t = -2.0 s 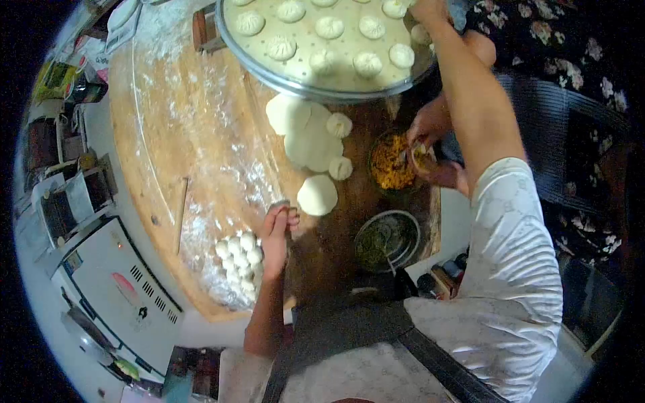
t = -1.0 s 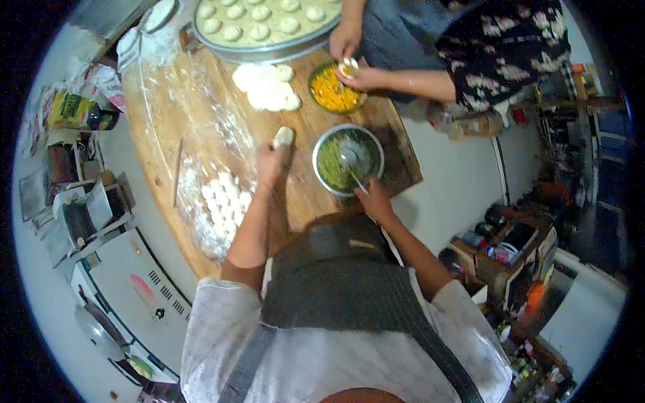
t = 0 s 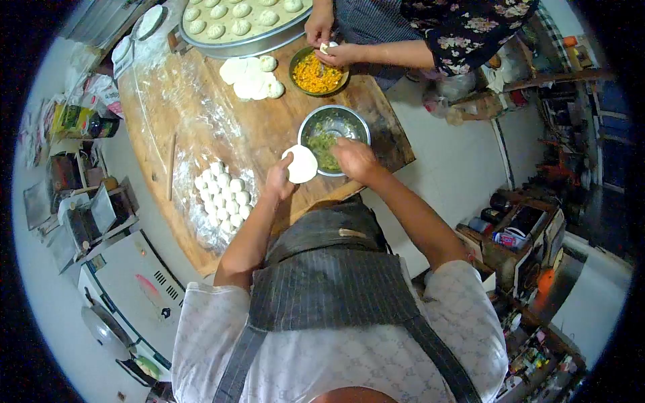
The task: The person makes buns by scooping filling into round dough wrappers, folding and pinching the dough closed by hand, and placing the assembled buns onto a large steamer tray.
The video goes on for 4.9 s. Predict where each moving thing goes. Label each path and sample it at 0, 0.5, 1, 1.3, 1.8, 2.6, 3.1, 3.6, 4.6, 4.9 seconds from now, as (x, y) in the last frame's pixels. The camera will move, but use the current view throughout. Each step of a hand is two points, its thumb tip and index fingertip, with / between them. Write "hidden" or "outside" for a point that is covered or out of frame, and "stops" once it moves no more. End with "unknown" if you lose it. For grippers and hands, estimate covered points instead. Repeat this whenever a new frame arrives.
round dough wrapper for a green-filled bun: (300, 164) (297, 149) (311, 172) (312, 174) (315, 170) (314, 161) (305, 169) (331, 155) (325, 176) (324, 177)
metal spoon: (333, 142) (347, 113) (357, 157) (340, 164) (346, 160) (354, 157) (343, 157) (340, 165) hidden hidden
left hand: (290, 152)/(301, 153) (294, 135)/(297, 139) (304, 162)/(310, 161) (303, 162)/(310, 163) (310, 160)/(316, 159) (305, 152)/(313, 150) (297, 159)/(305, 158) (317, 144)/(331, 144) (331, 179)/(333, 166) (331, 180)/(331, 165)
right hand: (337, 155)/(337, 153) (362, 119)/(358, 115) (376, 162)/(374, 160) (347, 168)/(345, 172) (357, 165)/(352, 166) (368, 156)/(365, 154) (355, 159)/(351, 161) (356, 185)/(354, 174) (341, 175)/(342, 177) (339, 173)/(339, 175)

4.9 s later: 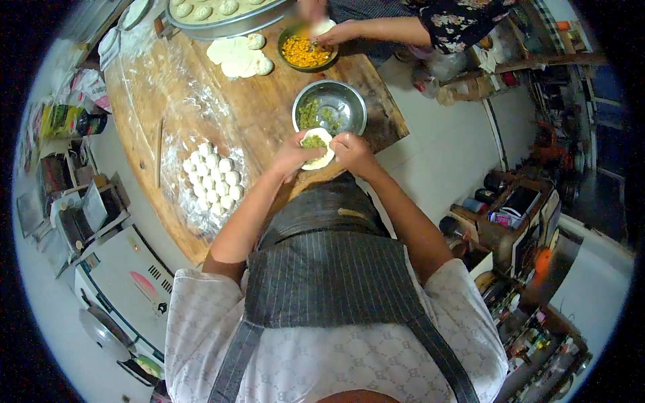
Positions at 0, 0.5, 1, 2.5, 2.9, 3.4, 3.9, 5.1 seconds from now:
round dough wrapper for a green-filled bun: (316, 149) (315, 148) (312, 150) (302, 127) (300, 131) (300, 136) (300, 123) (302, 137)
left hand: (324, 151)/(323, 136) (323, 151)/(323, 137) (322, 152)/(322, 140) (314, 131)/(310, 113) (308, 129)/(310, 119) (304, 130)/(311, 122) (293, 110)/(305, 113) (302, 134)/(311, 121)
right hand: (332, 145)/(332, 147) (328, 145)/(328, 143) (328, 142)/(329, 141) (321, 125)/(322, 119) (318, 128)/(320, 121) (313, 133)/(310, 125) (312, 125)/(316, 121) (311, 131)/(308, 123)

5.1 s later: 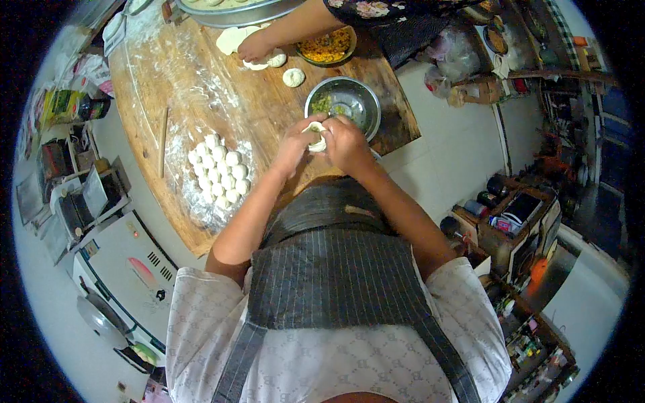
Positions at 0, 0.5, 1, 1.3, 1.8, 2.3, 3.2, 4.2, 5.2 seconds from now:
metal spoon: (373, 152) (373, 152) (373, 152) (373, 152) (373, 152) (373, 152) (373, 152) (339, 120) (357, 141)
left hand: (317, 134)/(326, 121) (303, 112)/(321, 119) (304, 119)/(320, 120) (312, 125)/(326, 132) (308, 123)/(323, 124) (301, 120)/(322, 125) (300, 120)/(319, 131) (297, 131)/(313, 142) (302, 120)/(318, 131)
right hand: (327, 132)/(324, 124) (328, 129)/(330, 125) (326, 130)/(329, 128) (325, 131)/(328, 129) (326, 132)/(327, 129) (325, 133)/(323, 128) (314, 146)/(314, 142) (343, 116)/(343, 111) (325, 140)/(328, 139)

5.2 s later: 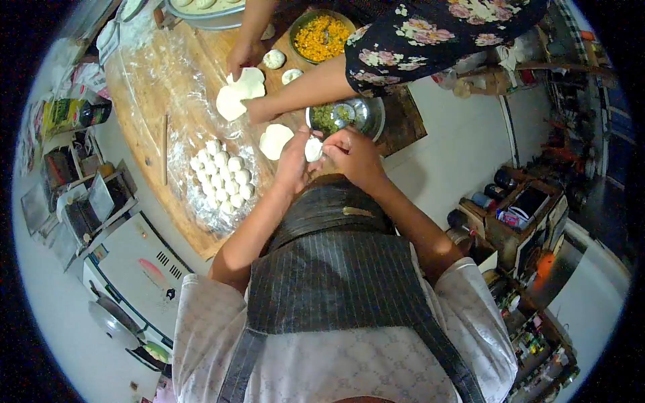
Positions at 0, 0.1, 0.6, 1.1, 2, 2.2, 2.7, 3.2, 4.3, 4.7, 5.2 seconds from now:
round dough wrapper for a green-filled bun: (313, 149) (315, 153) (314, 159) (284, 157) outside outside outside outside hidden hidden hidden
round dough wrapper for a green-filled bun: (276, 141) (276, 141) (276, 141) (276, 141) (276, 141) (276, 141) (276, 141) (276, 141) (284, 153) (308, 152) (321, 145)
metal spoon: (345, 116) (345, 116) (345, 116) (345, 116) (345, 116) (345, 116) (345, 116) (345, 116) (344, 122) (351, 117) (366, 129)
left hand: (302, 127)/(319, 137) (306, 130)/(320, 140) (307, 135)/(322, 145) (273, 133)/(295, 132) (269, 150)/(267, 141) (269, 148)/(270, 145) (273, 153)/(271, 151) (265, 152)/(266, 155) (273, 151)/(279, 140) (299, 143)/(308, 138) (317, 137)/(321, 135)
right hand: (326, 149)/(330, 147) (322, 150)/(326, 147) (326, 151)/(327, 145) (296, 170)/(282, 130) outside outside outside (323, 100)/(333, 100) (352, 135)/(351, 130) (364, 132)/(363, 127) (381, 133)/(379, 130)

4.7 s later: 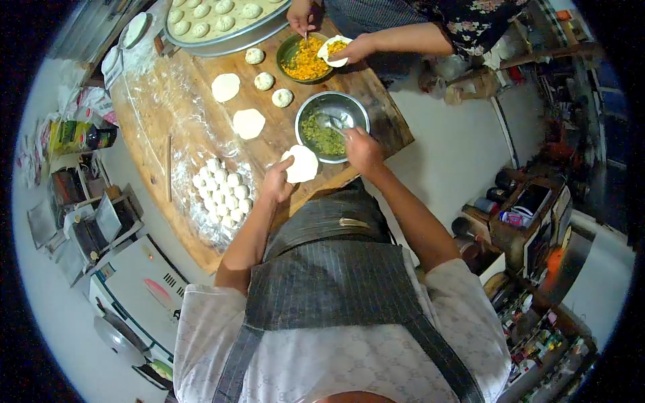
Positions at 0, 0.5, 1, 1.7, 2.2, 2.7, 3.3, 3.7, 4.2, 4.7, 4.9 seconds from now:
round dough wrapper for a green-filled bun: (299, 164) (310, 156) (312, 165) (331, 134) (306, 152) (298, 166) (302, 160) (318, 145) (310, 154) (321, 179) (322, 185)
metal spoon: (335, 127) (352, 138) (335, 148) (339, 142) (356, 142) (342, 141) (344, 149) (332, 152) (342, 147) (328, 127) (328, 127)
left hand: (290, 155)/(299, 151) (305, 148)/(310, 147) (307, 155)/(311, 157) (316, 121)/(329, 121) (297, 141)/(305, 137) (287, 156)/(297, 154) (292, 150)/(301, 148) (303, 135)/(317, 134) (307, 149)/(313, 140) (326, 184)/(330, 167) (329, 188)/(332, 168)
right hand: (348, 140)/(347, 136) (366, 140)/(364, 138) (346, 154)/(340, 152) (358, 160)/(353, 151) (371, 149)/(370, 147) (349, 144)/(346, 145) (350, 152)/(346, 153) (351, 167)/(346, 159) (353, 146)/(352, 143) (334, 174)/(337, 170) (333, 176)/(333, 175)

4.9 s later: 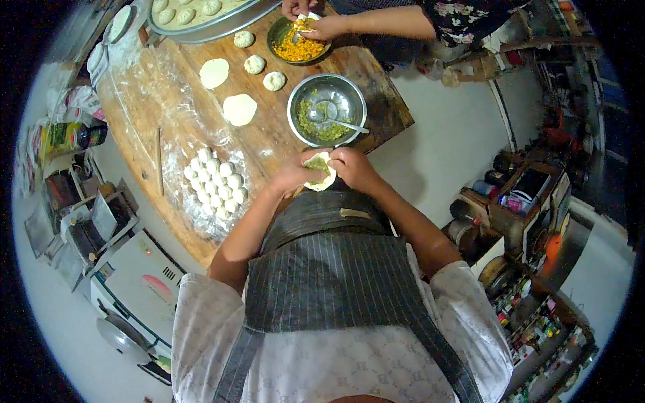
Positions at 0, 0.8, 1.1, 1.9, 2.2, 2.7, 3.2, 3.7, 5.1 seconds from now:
round dough wrapper for a green-filled bun: (319, 171) (314, 146) (311, 127) (309, 134) (308, 139) (306, 126) (302, 129) (306, 139) (305, 141)
left hand: (327, 175)/(329, 154) (318, 140)/(320, 132) (315, 130)/(315, 115) (316, 130)/(317, 118) (312, 128)/(319, 122) (290, 113)/(305, 112) (307, 127)/(305, 115) (304, 126)/(311, 120) (306, 133)/(313, 124)
right hand: (331, 162)/(331, 161) (329, 139)/(329, 136) (333, 124)/(336, 121) (327, 131)/(327, 125) (320, 133)/(318, 125) (320, 124)/(324, 121) (319, 128)/(320, 122) (316, 132)/(315, 126) (315, 137)/(312, 128)

